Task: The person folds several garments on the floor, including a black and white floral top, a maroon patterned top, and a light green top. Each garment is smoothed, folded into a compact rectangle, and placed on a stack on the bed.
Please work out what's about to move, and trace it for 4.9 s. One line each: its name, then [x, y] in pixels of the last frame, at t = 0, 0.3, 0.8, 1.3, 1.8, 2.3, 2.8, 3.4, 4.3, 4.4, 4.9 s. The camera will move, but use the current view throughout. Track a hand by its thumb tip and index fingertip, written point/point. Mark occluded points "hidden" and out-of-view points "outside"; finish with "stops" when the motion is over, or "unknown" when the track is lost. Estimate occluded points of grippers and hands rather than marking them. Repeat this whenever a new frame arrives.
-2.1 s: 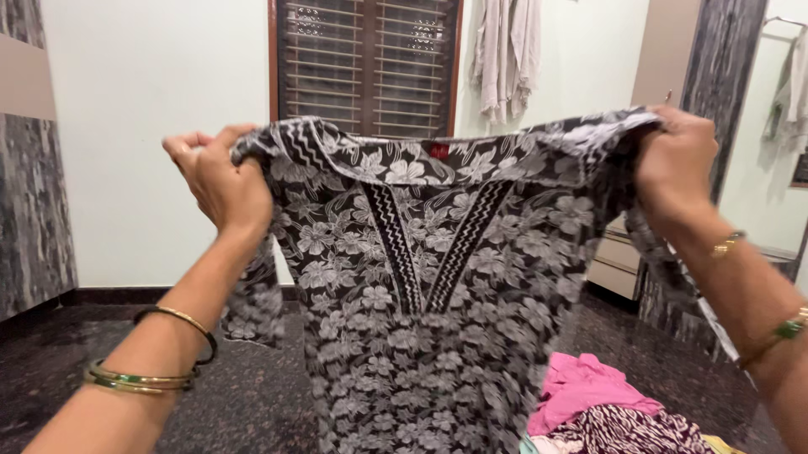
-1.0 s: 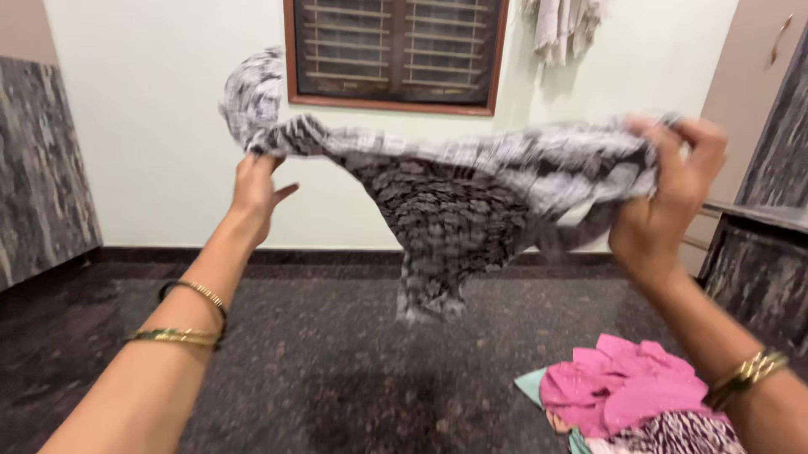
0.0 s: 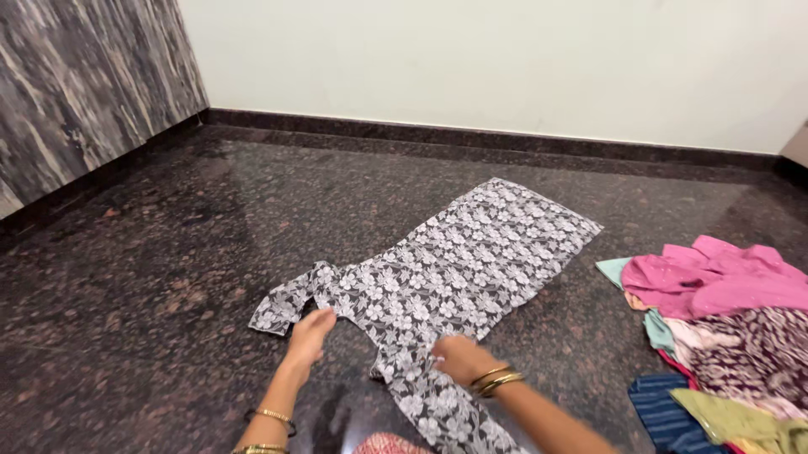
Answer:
black and white floral top: [457, 267] [446, 284] [446, 284] [438, 272] [378, 331] [392, 332] [377, 340] [358, 338] [340, 337] [339, 332] [297, 331]
left hand: [332, 318]/[334, 313] [334, 329]/[339, 317] [357, 391]/[361, 371] [396, 393]/[399, 376] [206, 441]/[207, 412] [325, 423]/[310, 392] outside/[201, 449] outside/[196, 452] [119, 413]/[133, 402] [135, 384]/[118, 357] [106, 449]/outside
right hand: [434, 366]/[436, 358] [520, 365]/[503, 354] [583, 347]/[579, 343] [395, 443]/[393, 430] [410, 390]/[411, 388] [508, 375]/[541, 356] [499, 384]/[498, 349] [365, 439]/[362, 405] [406, 337]/[403, 332] [401, 335]/[397, 318] [209, 427]/[189, 412]

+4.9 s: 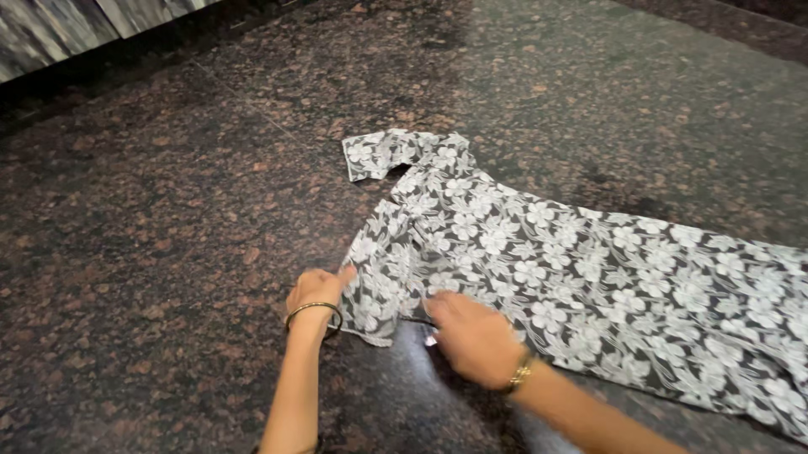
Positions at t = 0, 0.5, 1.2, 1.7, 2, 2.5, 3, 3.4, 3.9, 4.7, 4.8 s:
black and white floral top: [587, 288] [545, 293] [551, 302] [567, 298] [558, 303] [552, 306] [573, 305] [586, 313] [598, 318] [624, 336] [624, 336]
left hand: [344, 275]/[334, 283] [342, 264]/[336, 262] [329, 309]/[311, 296] [329, 296]/[319, 253] [434, 332]/[379, 268] [438, 359]/[379, 267] [443, 343]/[378, 288] [433, 346]/[375, 298] [416, 331]/[367, 303] [529, 331]/[520, 297] [578, 361]/[570, 313]
right hand: [441, 334]/[428, 305] [471, 162]/[471, 163] [506, 332]/[514, 328] [502, 333]/[527, 319] [433, 245]/[440, 257] [472, 143]/[507, 128] [583, 313]/[579, 291] [537, 318]/[546, 327] [567, 346]/[559, 314] outside/[771, 440] outside

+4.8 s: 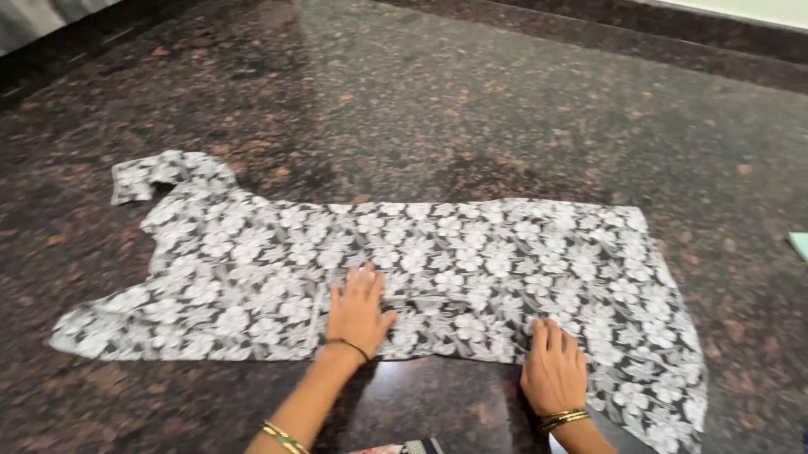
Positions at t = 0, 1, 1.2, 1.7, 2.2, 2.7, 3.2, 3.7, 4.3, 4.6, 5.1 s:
black and white floral top: [404, 282] [400, 287] [399, 288] [391, 286] [401, 302] [404, 303] [401, 309] [410, 309] [410, 309] [414, 310] [425, 298]
left hand: [388, 316]/[372, 277] [421, 345]/[407, 296] [421, 348]/[407, 317] [418, 343]/[421, 309] [443, 345]/[421, 310] [446, 337]/[433, 318] [449, 351]/[454, 332] [484, 378]/[490, 340] [520, 291]/[523, 275] [515, 301]/[522, 260] [519, 291]/[522, 260]
right hand: [531, 354]/[538, 322] [627, 384]/[624, 362] [658, 337]/[656, 343] [649, 350]/[689, 368] [689, 378]/[693, 372] [554, 359]/[565, 345] [601, 338]/[589, 329] [628, 350]/[668, 332] [625, 290]/[622, 283] [640, 255]/[641, 238] [611, 239]/[613, 221]

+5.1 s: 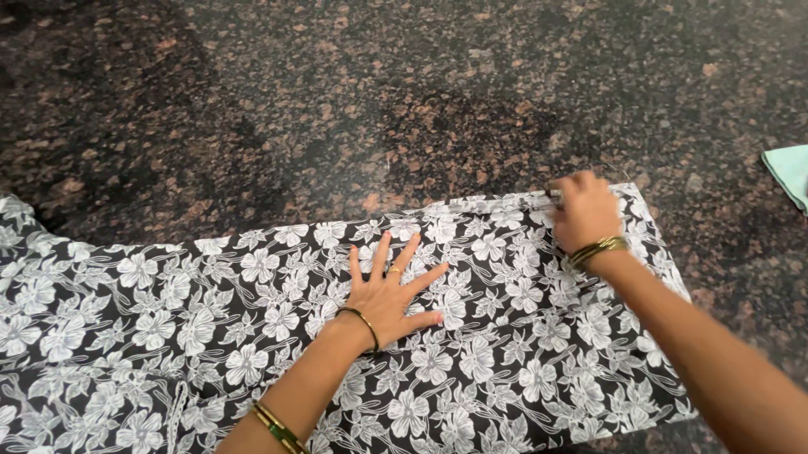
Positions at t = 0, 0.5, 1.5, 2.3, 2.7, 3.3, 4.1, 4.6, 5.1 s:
black and white floral top: [322, 343] [316, 358] [311, 376] [261, 451] [261, 451] [261, 451] outside outside outside
left hand: [440, 316]/[442, 267] [275, 275]/[262, 240] [239, 365]/[257, 348] [232, 368]/[226, 326] [185, 441]/[136, 396] outside/[179, 444] [80, 373]/[126, 357] [57, 368]/[76, 357] [69, 441]/[26, 448]
right hand: [554, 211]/[554, 188] [487, 240]/[504, 212] [613, 304]/[612, 284] [400, 345]/[399, 295] [439, 351]/[436, 304] [388, 289]/[399, 274] outside [360, 344]/[334, 312] [400, 397]/[364, 359]

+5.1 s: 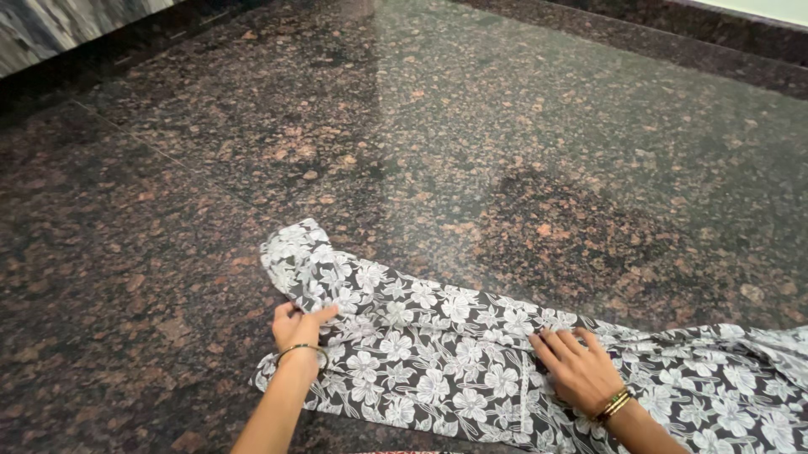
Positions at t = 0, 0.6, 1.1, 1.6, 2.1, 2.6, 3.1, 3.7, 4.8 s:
black and white floral top: [593, 391] [570, 382] [551, 370] [546, 361] [556, 359] [566, 368] [576, 381] [577, 391] [583, 389]
left hand: [332, 308]/[305, 303] [253, 323]/[255, 314] [342, 270]/[319, 277] [331, 261]/[320, 251] [319, 266]/[316, 239] [313, 330]/[332, 302] [231, 352]/[247, 320] [379, 276]/[392, 224] [330, 298]/[328, 305]
right hand: [550, 373]/[532, 333] [417, 342]/[406, 307] [417, 348]/[408, 307] [473, 308]/[467, 291] [521, 333]/[491, 302] [517, 335]/[487, 302] [521, 338]/[487, 305] [408, 312]/[416, 281] [481, 346]/[498, 330]

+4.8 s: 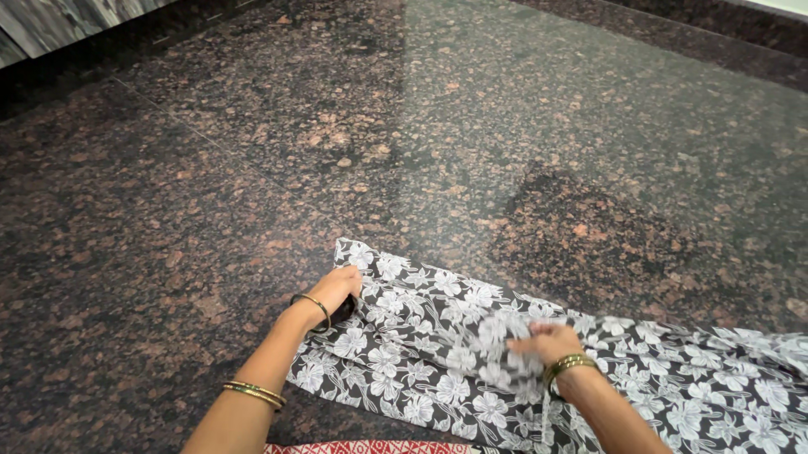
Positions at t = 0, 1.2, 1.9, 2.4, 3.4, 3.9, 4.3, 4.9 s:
black and white floral top: [612, 391] [614, 381] [529, 358] [536, 367] [514, 368] [492, 363] [475, 362] [472, 361]
left hand: [356, 286]/[353, 292] [458, 333]/[448, 292] [447, 296]/[460, 288] [468, 330]/[481, 312] [597, 373]/[598, 354] [617, 374]/[623, 366] [606, 388]/[608, 379] [611, 400]/[610, 387]
right hand: [506, 342]/[523, 327] [555, 364]/[557, 334] [541, 306]/[536, 294] [550, 350]/[537, 329] [645, 364]/[638, 389] [667, 352]/[694, 364] outside outside

